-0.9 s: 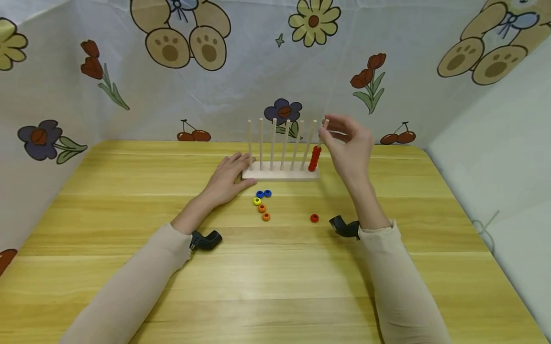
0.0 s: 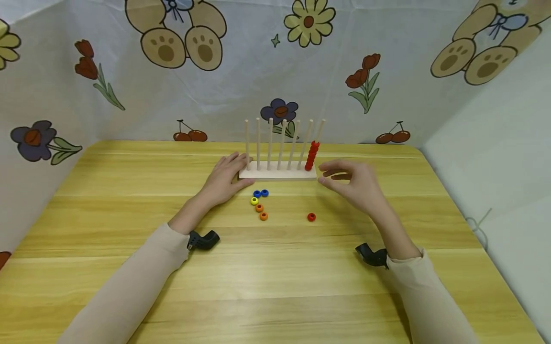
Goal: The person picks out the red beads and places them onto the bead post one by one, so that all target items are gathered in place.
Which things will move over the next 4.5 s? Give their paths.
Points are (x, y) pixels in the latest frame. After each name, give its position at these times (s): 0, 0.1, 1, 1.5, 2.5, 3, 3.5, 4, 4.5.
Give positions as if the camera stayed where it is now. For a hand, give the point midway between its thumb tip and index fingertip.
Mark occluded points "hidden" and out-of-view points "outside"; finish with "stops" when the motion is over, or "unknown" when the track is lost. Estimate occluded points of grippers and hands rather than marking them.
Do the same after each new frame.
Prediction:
red bead: (312, 217) (312, 217) hidden hidden (315, 202) (323, 176) (336, 135) (330, 116) (324, 116)
right hand: (323, 175) (319, 182) (301, 218) (296, 219) (314, 205) (323, 178) (338, 134) (332, 113) (325, 112)

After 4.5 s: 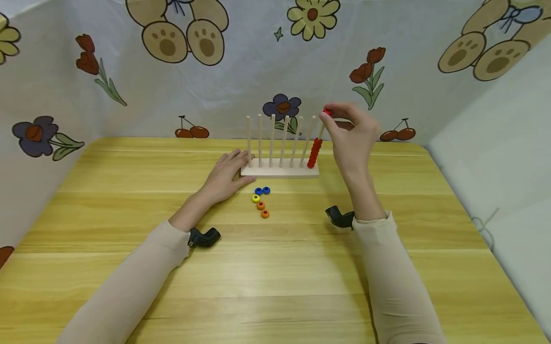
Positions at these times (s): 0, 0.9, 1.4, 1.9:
red bead: (327, 113) (320, 136) stops
right hand: (328, 108) (324, 120) (331, 146) (345, 163)

